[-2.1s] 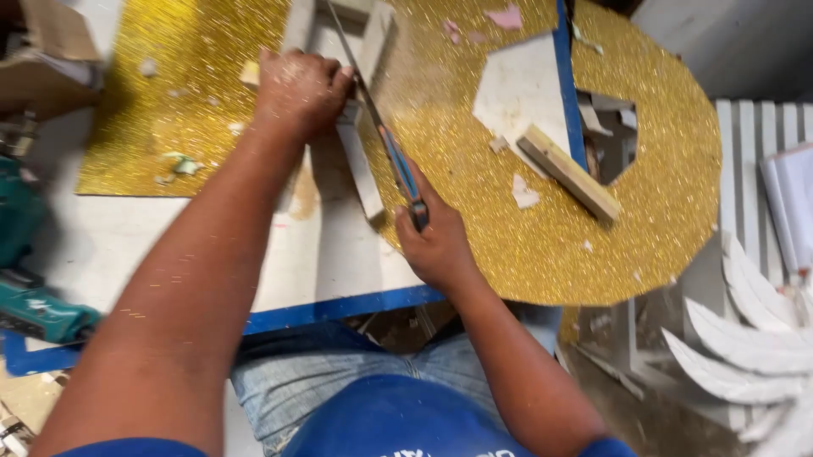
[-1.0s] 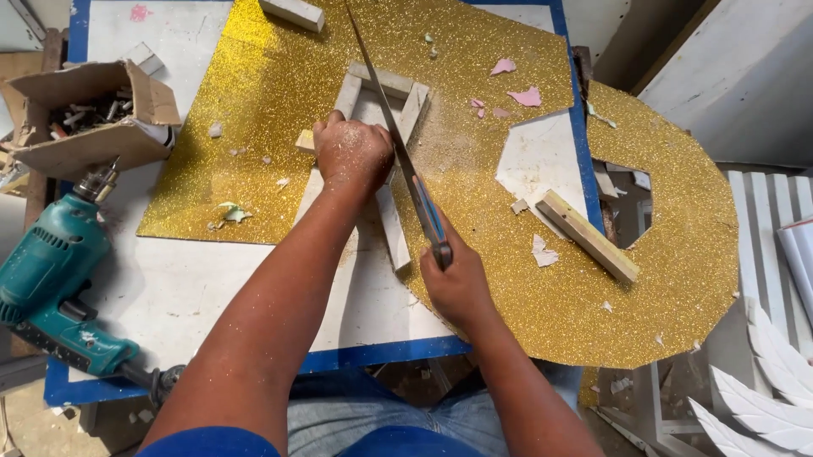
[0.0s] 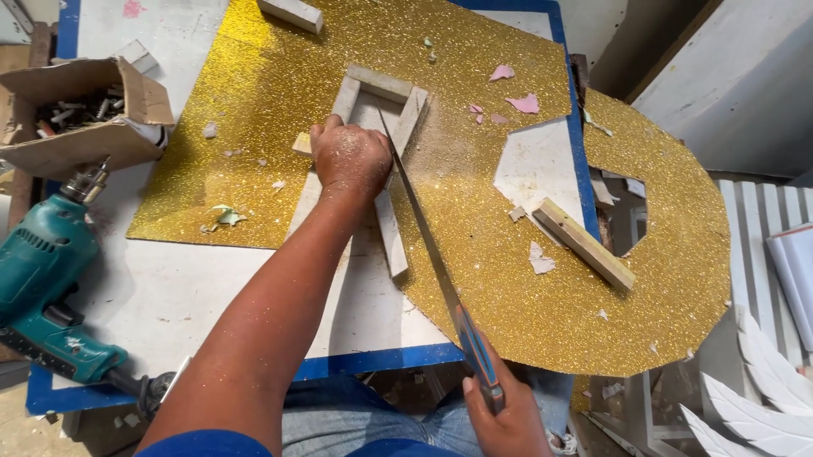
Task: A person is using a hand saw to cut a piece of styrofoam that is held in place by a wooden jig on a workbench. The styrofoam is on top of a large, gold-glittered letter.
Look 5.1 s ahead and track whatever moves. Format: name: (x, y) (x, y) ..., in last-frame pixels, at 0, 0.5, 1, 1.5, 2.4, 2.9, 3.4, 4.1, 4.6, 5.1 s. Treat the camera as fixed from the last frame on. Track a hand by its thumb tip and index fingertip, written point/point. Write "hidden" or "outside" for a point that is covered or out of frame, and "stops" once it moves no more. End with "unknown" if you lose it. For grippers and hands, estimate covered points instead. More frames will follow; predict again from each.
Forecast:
hand saw with blue handle: (445, 279) (421, 221) (398, 158) (400, 160) (418, 212) (398, 149) (409, 185) (401, 159) (435, 270) (440, 274)
right hand: (469, 381)/(474, 330) (444, 324)/(448, 277) (417, 258)/(425, 211) (422, 259)/(427, 213) (444, 314)/(450, 268) (411, 238)/(421, 194) (429, 277)/(436, 228) (424, 249)/(421, 206) (456, 371)/(459, 323) (461, 381)/(462, 338)

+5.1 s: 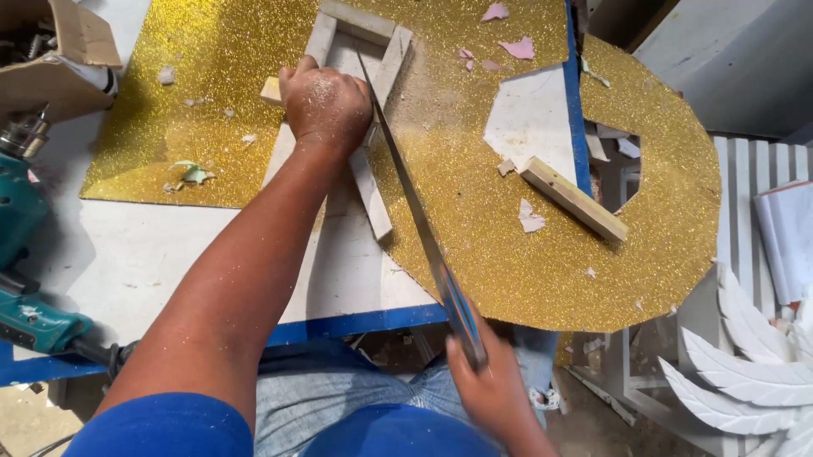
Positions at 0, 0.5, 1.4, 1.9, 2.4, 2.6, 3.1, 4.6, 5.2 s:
hand saw with blue handle: (427, 235) (385, 124) (431, 248) (410, 199) (373, 109) (422, 219) (386, 129) (437, 263) (430, 229)
right hand: (448, 342)/(450, 300) (412, 224)/(419, 177) (454, 356)/(465, 301) (432, 300)/(444, 252) (397, 213)/(401, 162) (445, 316)/(454, 276) (409, 230)/(410, 207) (457, 359)/(468, 308) (451, 325)/(463, 284)

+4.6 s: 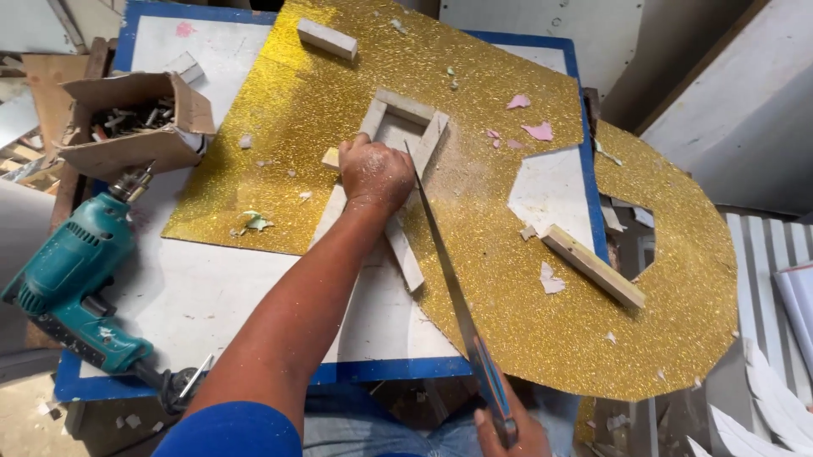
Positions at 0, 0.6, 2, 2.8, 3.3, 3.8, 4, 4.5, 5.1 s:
hand saw with blue handle: (462, 315) (457, 282) (459, 304) (426, 193) (457, 291) (454, 281) (451, 267) (463, 302) (453, 279)
right hand: (479, 411)/(490, 361) (474, 376)/(485, 337) (475, 398)/(485, 350) (445, 285)/(451, 252) (473, 377)/(485, 333) (472, 374)/(481, 328) (468, 355)/(476, 315) (477, 389)/(490, 343) (469, 370)/(477, 325)

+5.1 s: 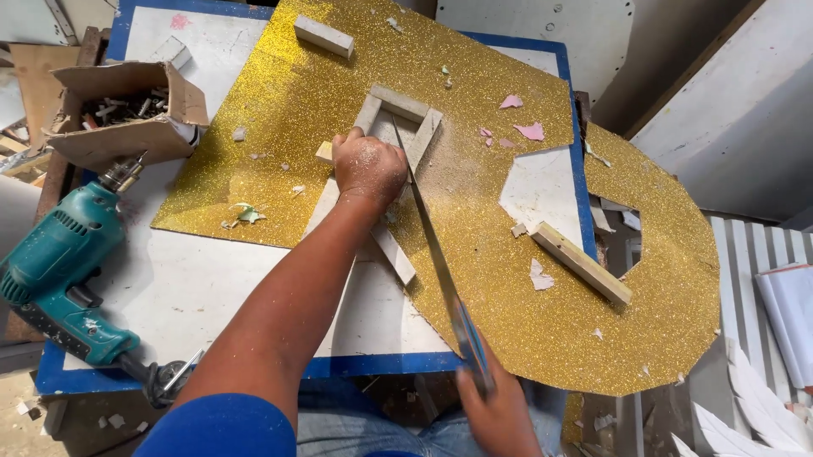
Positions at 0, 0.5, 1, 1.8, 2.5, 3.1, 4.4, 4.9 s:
hand saw with blue handle: (446, 277) (418, 179) (418, 183) (414, 163) (418, 174) (415, 179) (451, 319) (447, 289)
right hand: (460, 366)/(469, 323) (431, 268)/(440, 231) (436, 276)/(438, 241) (430, 259)/(437, 220) (433, 269)/(444, 233) (429, 270)/(440, 229) (463, 401)/(468, 352) (455, 381)/(458, 338)

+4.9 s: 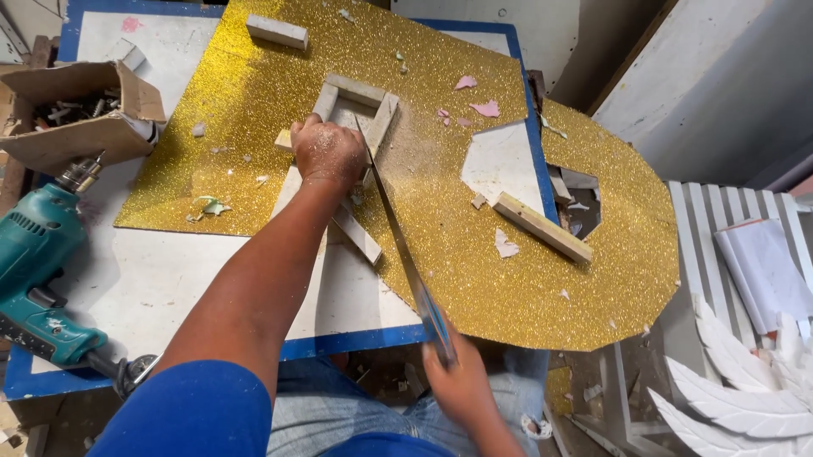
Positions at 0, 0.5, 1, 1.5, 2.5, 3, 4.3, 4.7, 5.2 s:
hand saw with blue handle: (408, 260) (422, 291) (465, 136) (428, 104) (420, 238) (416, 251) (411, 255) (479, 205) (434, 123)
small wooden offcut: hidden hidden hidden (370, 156) hidden hidden hidden (348, 108) (348, 108)
left hand: (349, 126)/(340, 154) (320, 123)/(321, 110) (355, 131)/(345, 145) (355, 147)/(344, 157) (352, 126)/(342, 147) (351, 127)/(342, 146) (354, 131)/(342, 151) (353, 132)/(342, 147) (368, 170)/(349, 145)
right hand: (424, 348)/(426, 309) (450, 395)/(448, 348) (454, 201)/(471, 182) (353, 157)/(373, 131) (441, 314)/(435, 296) (447, 327)/(443, 292) (446, 323)/(424, 318) (477, 275)/(489, 243) (404, 211)/(412, 184)

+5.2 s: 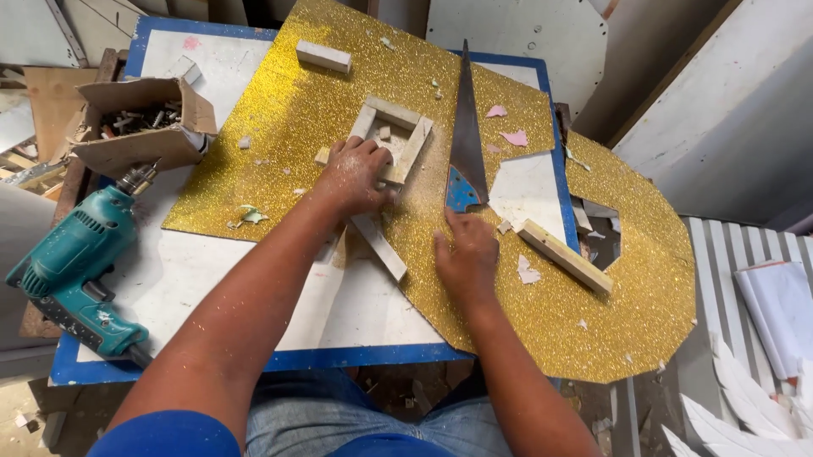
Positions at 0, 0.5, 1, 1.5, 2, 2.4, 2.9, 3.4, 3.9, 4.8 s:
whitish wooden stick with angled end: (373, 240) (393, 240) stops
yellowish wooden block: (324, 156) (361, 218) (356, 287) (457, 304) (485, 280) (485, 280) (485, 280) (485, 280) (485, 280) (458, 296)
left hand: (402, 193)/(385, 168) (376, 234)/(366, 210) (366, 300)/(356, 279) (427, 297)/(415, 258) (402, 209)/(379, 195) (400, 209)/(379, 197) (398, 216)/(379, 196) (399, 215)/(379, 194) (398, 214)/(378, 194) (398, 214)/(389, 190)
right hand: (434, 234)/(443, 209) (398, 269)/(410, 245) (393, 262)/(411, 251) (473, 310)/(468, 295) (405, 286)/(419, 254) (394, 274)/(407, 246) (391, 273)/(407, 245) (400, 278)/(407, 245) (400, 276)/(404, 253) (461, 314)/(469, 290)

